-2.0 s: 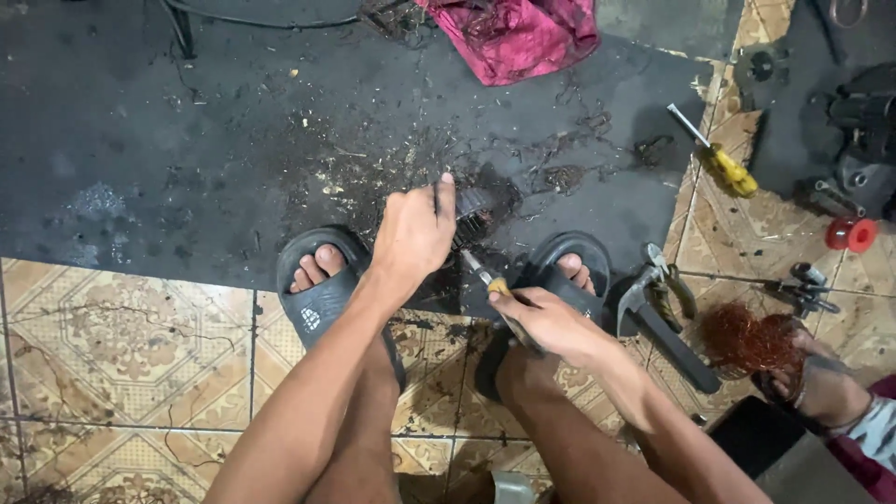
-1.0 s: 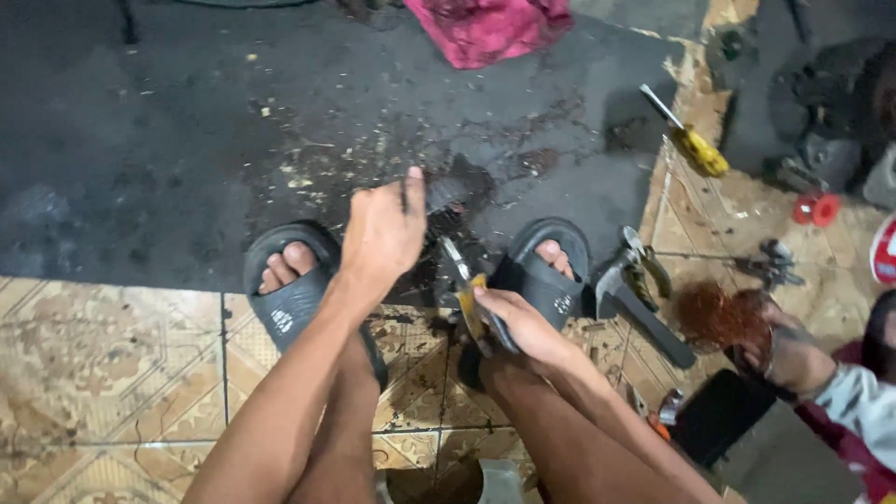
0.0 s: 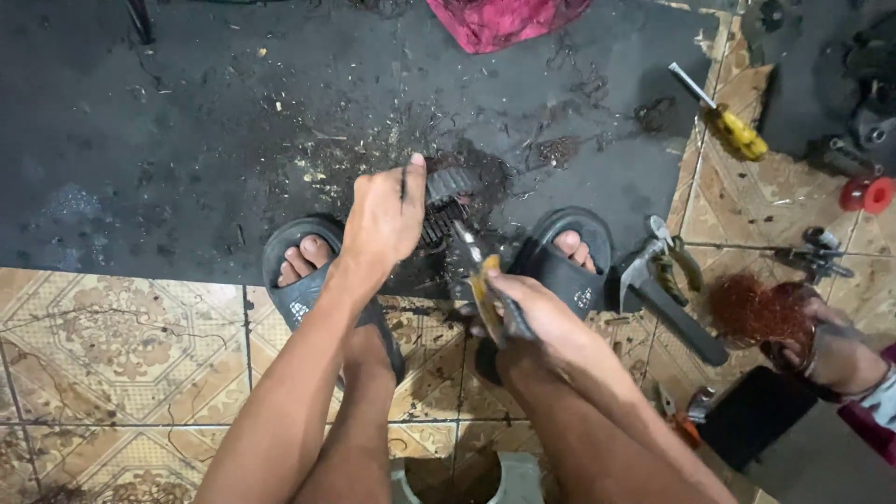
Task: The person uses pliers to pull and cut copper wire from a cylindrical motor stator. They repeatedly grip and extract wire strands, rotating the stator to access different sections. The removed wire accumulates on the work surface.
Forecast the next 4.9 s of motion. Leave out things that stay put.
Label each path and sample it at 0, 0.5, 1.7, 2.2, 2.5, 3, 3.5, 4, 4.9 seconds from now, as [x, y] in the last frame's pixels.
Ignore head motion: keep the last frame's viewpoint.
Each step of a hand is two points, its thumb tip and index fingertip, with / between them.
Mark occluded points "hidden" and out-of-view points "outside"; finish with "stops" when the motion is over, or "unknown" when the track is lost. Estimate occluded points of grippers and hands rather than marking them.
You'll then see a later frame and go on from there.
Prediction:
cylindrical motor stator: [438, 204] [437, 207] [439, 191] [420, 197] [426, 199] [428, 197] [430, 192] [423, 184] [419, 189]
left hand: [419, 165]/[420, 217] [412, 168]/[415, 220] [409, 156]/[422, 214] [369, 158]/[383, 210] [381, 156]/[391, 211] [386, 158]/[396, 212] [390, 151]/[398, 199] [365, 134]/[380, 175] [358, 145]/[364, 193]
right hand: [479, 267]/[486, 301] [486, 276]/[500, 299] [504, 253]/[521, 294] [508, 269]/[519, 313] [511, 269]/[518, 313] [472, 299]/[472, 322] [475, 287]/[497, 316] [465, 296]/[497, 311] [483, 298]/[491, 301]

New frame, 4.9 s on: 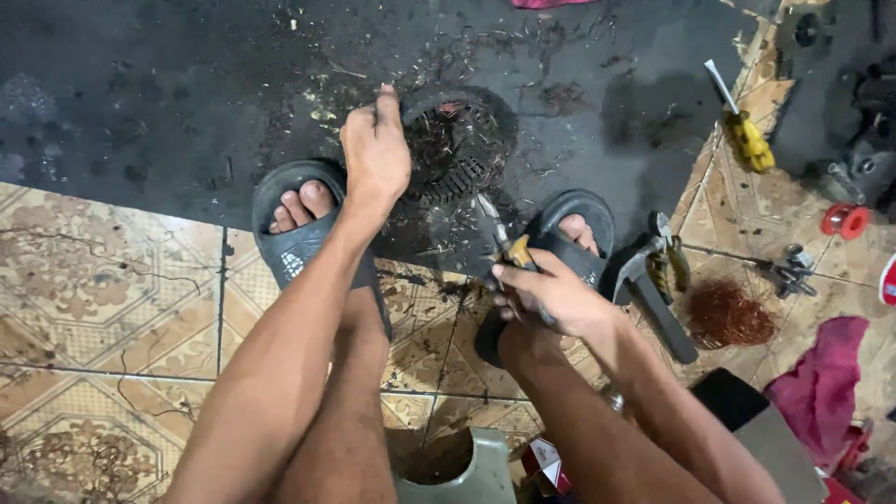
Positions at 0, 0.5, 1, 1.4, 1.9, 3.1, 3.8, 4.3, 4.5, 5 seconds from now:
cylindrical motor stator: [445, 146] [465, 150] [442, 138] [443, 140] [445, 143] [455, 147] [470, 152] [458, 148] [464, 148] [455, 150]
yellow and black long-nose pliers: [510, 253] [505, 267] [487, 251] [492, 250] [502, 256] [501, 248] [510, 252] [498, 257] [507, 252] [495, 257]
left hand: [385, 84]/[384, 141] [425, 102]/[441, 151] [383, 81]/[402, 115] [390, 75]/[384, 129] [388, 80]/[390, 134] [410, 91]/[426, 148] [427, 96]/[432, 154] [414, 95]/[427, 152] [425, 93]/[437, 149] [406, 100]/[406, 156]
right hand: [494, 271]/[500, 275] [496, 279]/[487, 292] [471, 268]/[494, 281] [484, 264]/[482, 271] [496, 267]/[489, 264] [492, 271]/[509, 278] [501, 258]/[507, 280] [490, 275]/[504, 284] [500, 258]/[496, 275] [490, 261]/[487, 286]

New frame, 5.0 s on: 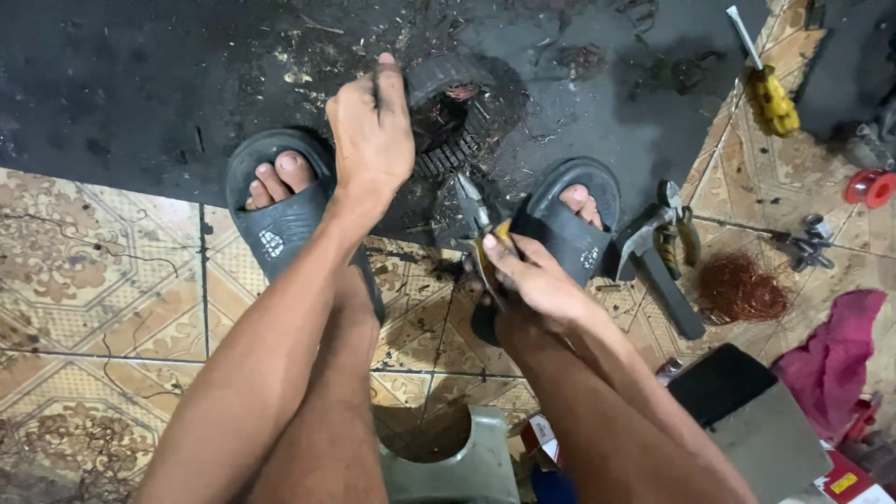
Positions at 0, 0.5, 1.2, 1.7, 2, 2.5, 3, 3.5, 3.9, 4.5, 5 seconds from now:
cylindrical motor stator: [442, 115] [457, 120] [455, 122] [461, 125] [462, 123] [454, 120] [469, 124] [462, 123] [464, 119] [464, 122] [449, 128]
yellow and black long-nose pliers: [490, 234] [517, 203] [510, 202] [507, 193] [501, 196] [531, 196] [506, 196] [508, 205] [510, 205] [494, 218] [508, 214]
left hand: [386, 57]/[388, 123] [421, 74]/[432, 134] [414, 82]/[419, 142] [422, 84]/[427, 143] [422, 85]/[427, 145] [409, 75]/[419, 134] [431, 82]/[427, 144] [423, 84]/[436, 139] [424, 79]/[435, 131] [427, 72]/[444, 132] [410, 75]/[401, 140]
right hand: [484, 238]/[481, 265] [518, 233]/[542, 208] [501, 227]/[528, 224] [511, 225]/[526, 204] [519, 220]/[536, 213] [524, 226]/[539, 234] [506, 228]/[523, 209] [503, 231]/[525, 234] [502, 232]/[530, 240] [479, 231]/[494, 252] [494, 231]/[516, 253]

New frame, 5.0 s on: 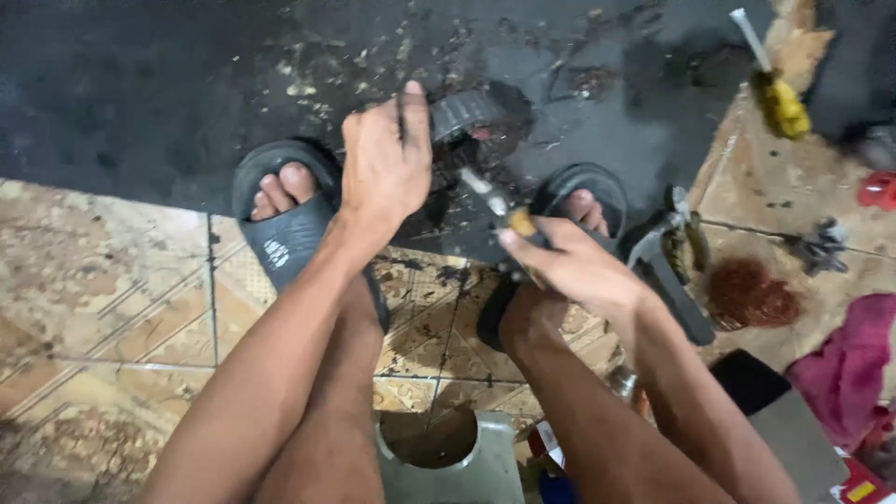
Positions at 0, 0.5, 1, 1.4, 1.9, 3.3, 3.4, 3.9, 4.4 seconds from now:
cylindrical motor stator: [454, 136] [465, 137] [462, 138] [461, 133] [466, 134] [470, 128] [466, 132] [471, 138] [481, 131]
yellow and black long-nose pliers: [514, 220] [484, 237] [481, 213] [475, 210] [489, 231] [490, 229] [488, 237] [480, 221] [472, 206]
left hand: [415, 84]/[406, 148] [413, 95]/[415, 161] [428, 86]/[420, 152] [420, 86]/[406, 152] [426, 90]/[414, 155] [429, 84]/[419, 156] [424, 86]/[408, 151] [429, 98]/[428, 161] [451, 85]/[438, 146]
right hand: [500, 238]/[522, 259] [492, 222]/[501, 247] [541, 244]/[507, 205] [455, 226]/[472, 250] [502, 224]/[516, 256] [494, 220]/[508, 243] [493, 232]/[469, 248] [474, 210]/[475, 233] [502, 234]/[501, 205]

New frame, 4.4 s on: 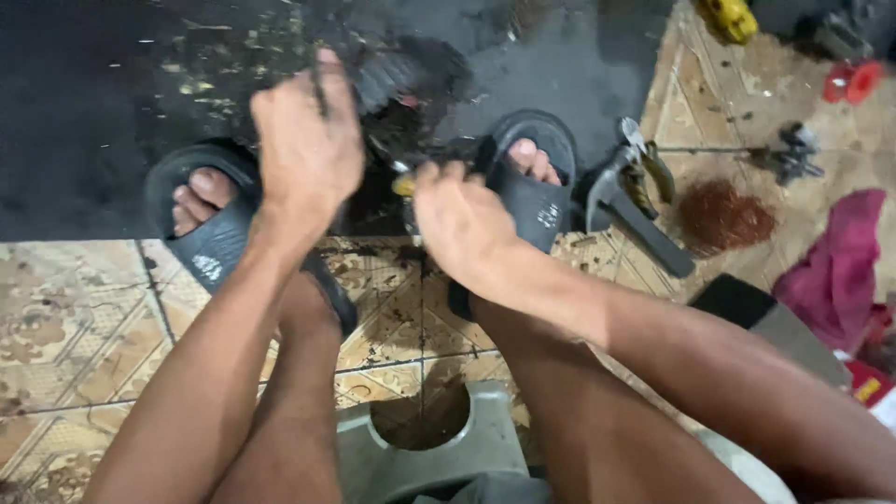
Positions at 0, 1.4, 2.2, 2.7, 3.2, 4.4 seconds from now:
cylindrical motor stator: [381, 95] [387, 118] [390, 129] [400, 126] [405, 123] [318, 106]
yellow and black long-nose pliers: [403, 179] [418, 198] [412, 207] [416, 208] [405, 192] [399, 180]
left hand: [328, 48]/[340, 120] [331, 84]/[350, 152] [330, 100]/[342, 162] [341, 98]/[346, 157] [356, 87]/[337, 152] [271, 91]/[269, 61]
right hand: [442, 203]/[435, 173] [394, 191]/[400, 203] [397, 170]/[424, 207] [412, 171]/[409, 192] [407, 213]/[427, 200] [422, 206]/[426, 186]

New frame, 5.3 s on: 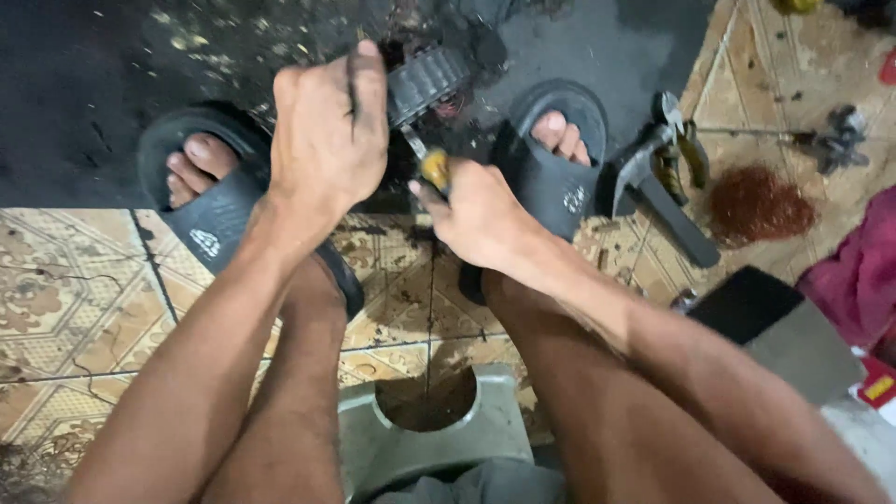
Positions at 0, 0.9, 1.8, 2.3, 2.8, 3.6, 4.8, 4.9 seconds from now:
cylindrical motor stator: [420, 95] hidden [395, 78] [395, 81] [408, 63] [383, 71] stops
yellow and black long-nose pliers: [433, 167] [420, 153] [411, 190] [428, 179] [404, 154] [469, 189] [449, 143] [464, 173]
right hand: [417, 188]/[436, 204] [457, 178]/[451, 154] [408, 195]/[406, 191] [429, 166]/[413, 190] [418, 187]/[430, 140] [457, 216]/[480, 223] [440, 174]/[454, 184] [452, 202]/[472, 215]

